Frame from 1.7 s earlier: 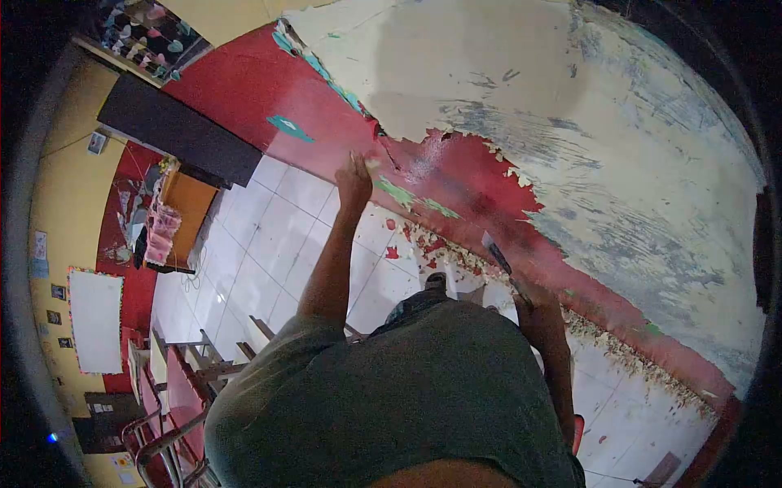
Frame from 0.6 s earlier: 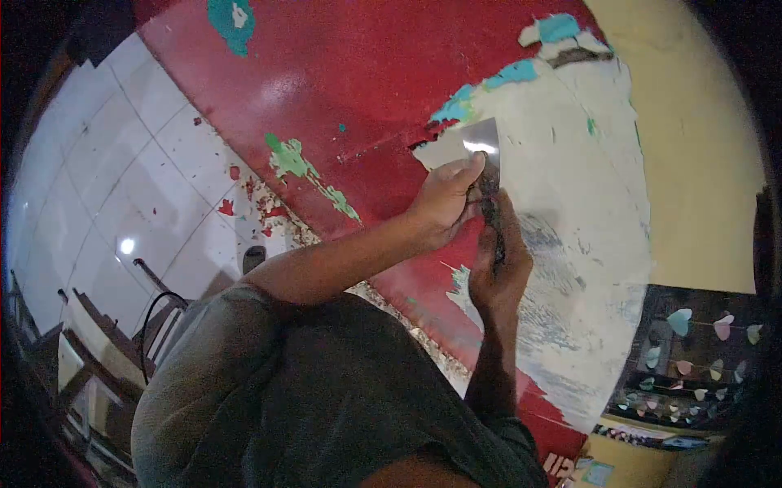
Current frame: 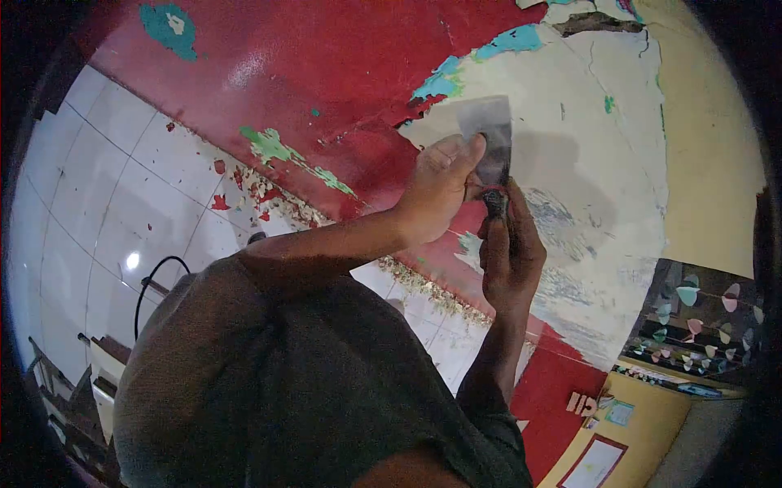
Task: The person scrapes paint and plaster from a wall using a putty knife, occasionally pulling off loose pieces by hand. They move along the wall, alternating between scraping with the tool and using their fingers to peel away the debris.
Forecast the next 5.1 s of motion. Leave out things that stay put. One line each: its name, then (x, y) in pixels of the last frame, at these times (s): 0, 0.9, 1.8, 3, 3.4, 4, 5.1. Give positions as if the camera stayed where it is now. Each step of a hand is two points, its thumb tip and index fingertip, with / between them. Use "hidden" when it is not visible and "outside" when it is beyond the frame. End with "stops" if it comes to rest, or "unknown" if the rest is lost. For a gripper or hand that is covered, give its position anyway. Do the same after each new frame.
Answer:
metal putty knife: (492, 173) (486, 159) (492, 174) (466, 160) (465, 156) (455, 163) (445, 162)
left hand: (480, 137)/(485, 159) (463, 121)/(483, 137) (481, 144)/(485, 167) (442, 119)/(463, 134) (449, 129)/(474, 148) (432, 133)/(462, 145) (425, 131)/(449, 148)
right hand: (496, 220)/(505, 187) (495, 204)/(498, 169) (495, 223)/(508, 184) (483, 209)/(484, 167) (483, 196)/(482, 159) (472, 209)/(469, 171) (466, 205)/(463, 168)

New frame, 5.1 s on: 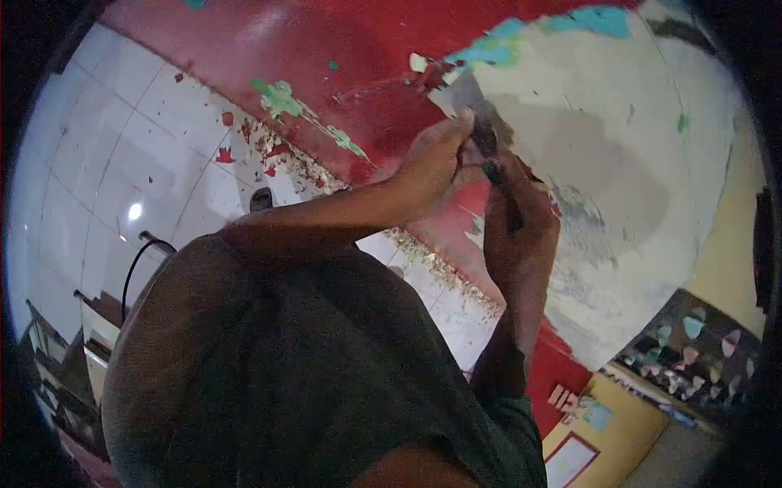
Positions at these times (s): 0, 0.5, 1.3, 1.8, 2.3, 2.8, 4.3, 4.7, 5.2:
metal putty knife: (483, 142) (435, 229) (373, 292) (395, 272) (354, 308) (362, 279) (443, 203) (457, 153) (471, 143)
pale paint flake: (418, 62) (436, 76) (404, 70) (361, 88) hidden hidden hidden hidden hidden
left hand: (464, 102)/(488, 126) (442, 95)/(420, 80) (421, 84)/(388, 81) (383, 105)/(361, 101) (440, 100)/(388, 69) (428, 64)/(410, 49) (451, 140)/(457, 188) (450, 125)/(466, 172) (453, 122)/(476, 141)
right hand: (500, 194)/(504, 152) (443, 255)/(442, 237) (373, 298)/(373, 290) (396, 283)/(397, 274) (357, 318)/(356, 308) (359, 289)/(361, 280) (425, 255)/(452, 224) (437, 206)/(464, 173) (475, 182)/(479, 160)

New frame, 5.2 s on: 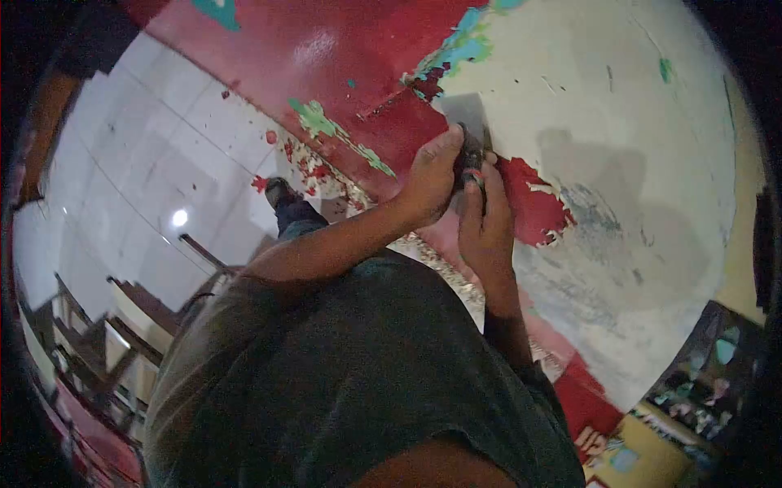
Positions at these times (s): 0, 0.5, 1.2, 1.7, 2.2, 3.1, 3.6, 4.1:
metal putty knife: (470, 146) (468, 143) (465, 143) (459, 142) (427, 143) (456, 137) (478, 142) (493, 118)
left hand: (451, 127)/(479, 146) (455, 125)/(483, 139) (445, 119)/(475, 136) (441, 120)/(472, 135) (419, 132)/(452, 147) (436, 111)/(462, 124) (453, 116)/(472, 134) (474, 90)/(501, 109)
right hand: (474, 185)/(480, 164) (471, 184)/(483, 156) (463, 176)/(472, 152) (444, 167)/(460, 138) (437, 183)/(444, 153) (448, 173)/(463, 149) (463, 179)/(476, 151) (486, 168)/(500, 137)

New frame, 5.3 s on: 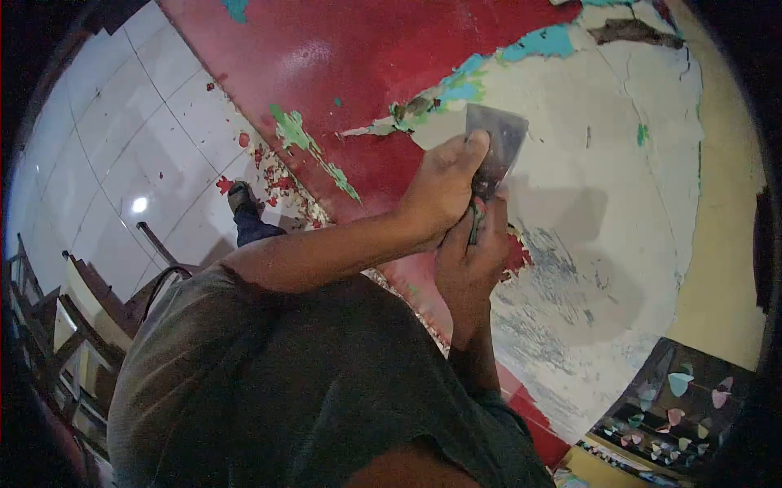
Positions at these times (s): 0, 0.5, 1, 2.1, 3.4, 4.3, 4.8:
metal putty knife: (491, 163) (492, 164) (493, 165) (483, 146) (463, 171) (459, 161) (458, 152)
left hand: (484, 127)/(497, 153) (485, 123)/(494, 151) (486, 124)/(495, 152) (466, 114)/(486, 143) (448, 139)/(471, 156) (452, 136)/(472, 157) (453, 126)/(463, 155)
right hand: (468, 202)/(481, 174) (469, 198)/(485, 170) (470, 200)/(483, 171) (465, 190)/(478, 160) (440, 211)/(464, 184) (445, 206)/(464, 179) (437, 185)/(452, 159)

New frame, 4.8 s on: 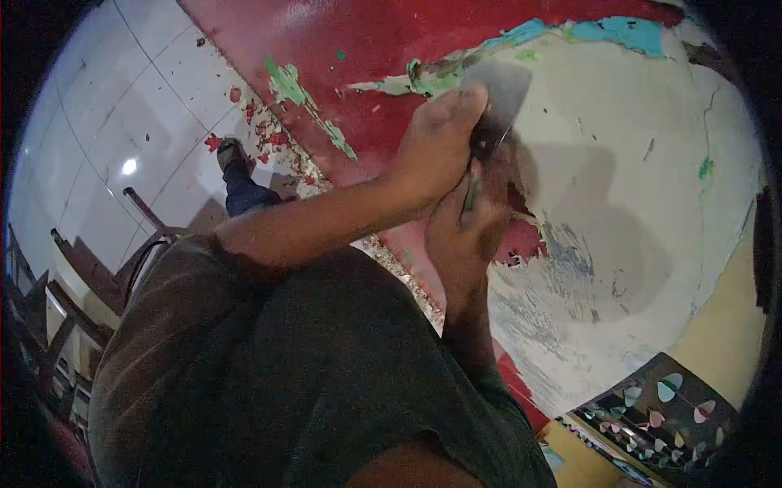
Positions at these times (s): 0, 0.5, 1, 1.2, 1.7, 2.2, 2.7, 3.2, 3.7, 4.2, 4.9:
metal putty knife: (490, 129) (505, 149) (492, 130) (470, 126) (468, 103) (462, 115) (460, 113) (481, 95) (462, 104) (498, 90) (538, 238)
left hand: (489, 98)/(493, 133) (505, 121)/(512, 149) (505, 97)/(489, 127) (501, 94)/(487, 112) (494, 96)/(468, 92) (487, 92)/(466, 118) (495, 93)/(470, 111) (506, 92)/(479, 99) (509, 92)/(484, 101) (529, 71)/(500, 96) (643, 209)/(640, 166)
right hand: (462, 166)/(480, 135) (474, 192)/(499, 164) (454, 164)/(481, 139) (430, 142)/(454, 124) (423, 116)/(435, 104) (416, 125)/(429, 111) (415, 123)/(436, 110) (431, 115)/(443, 103) (414, 118)/(436, 105) (454, 107)/(470, 94) (490, 169)/(500, 168)

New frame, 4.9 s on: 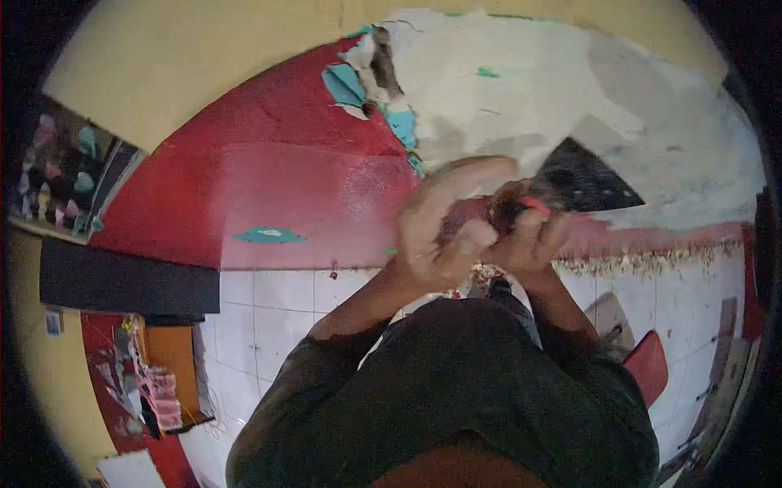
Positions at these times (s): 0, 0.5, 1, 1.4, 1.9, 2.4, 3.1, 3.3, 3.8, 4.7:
metal putty knife: (565, 187) (528, 303) (541, 308) (553, 312) (571, 318) (483, 217) (479, 199) (480, 205) (483, 199) (515, 144)
left hand: (475, 200)/(468, 171) (477, 231)/(467, 198) (516, 220)/(479, 180) (553, 182)/(484, 147) (556, 293)/(558, 281) (475, 208)/(482, 219) (472, 196)/(479, 205) (474, 196)/(481, 205) (476, 188)/(479, 200) (503, 127)/(509, 150)
right hand: (498, 204)/(503, 194) (519, 325)/(523, 320) (554, 346)/(555, 345) (572, 375)/(573, 373) (572, 331)/(564, 331) (491, 235)/(487, 218) (480, 215)/(478, 212) (484, 224)/(480, 221) (482, 219)/(474, 210) (513, 179)/(509, 180)

